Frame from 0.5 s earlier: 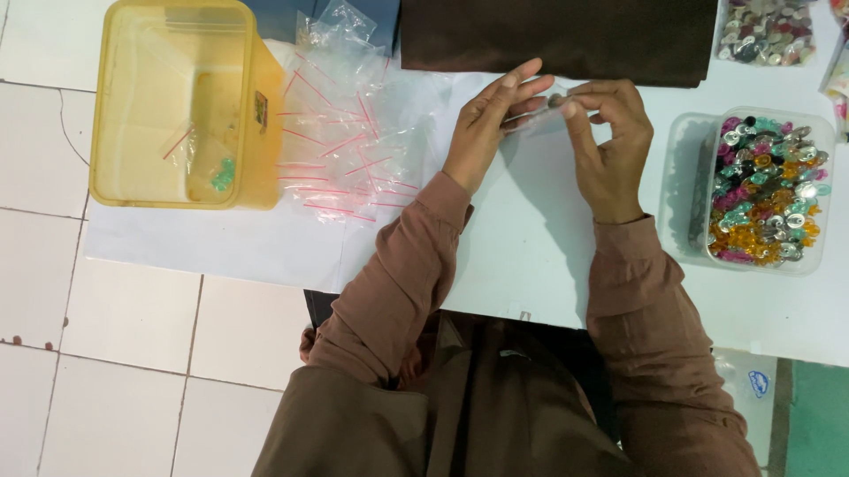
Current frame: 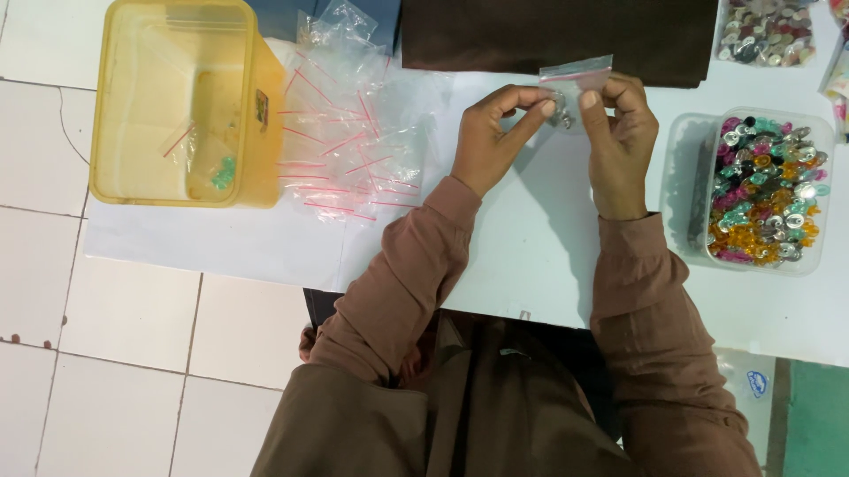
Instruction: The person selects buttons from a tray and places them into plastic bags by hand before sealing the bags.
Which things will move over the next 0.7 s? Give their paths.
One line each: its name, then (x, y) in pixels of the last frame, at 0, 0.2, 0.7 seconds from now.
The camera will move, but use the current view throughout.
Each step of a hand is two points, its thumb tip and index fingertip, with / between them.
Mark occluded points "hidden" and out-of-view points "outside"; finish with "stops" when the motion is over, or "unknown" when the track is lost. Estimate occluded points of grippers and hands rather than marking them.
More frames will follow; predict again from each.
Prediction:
small clear zip bag with buttons: (573, 94) (566, 93) (561, 133)
left hand: (549, 108)/(553, 101) (548, 109)/(549, 97) (553, 155)/(557, 119)
right hand: (589, 94)/(581, 90) (570, 98)/(570, 101) (573, 126)/(578, 119)

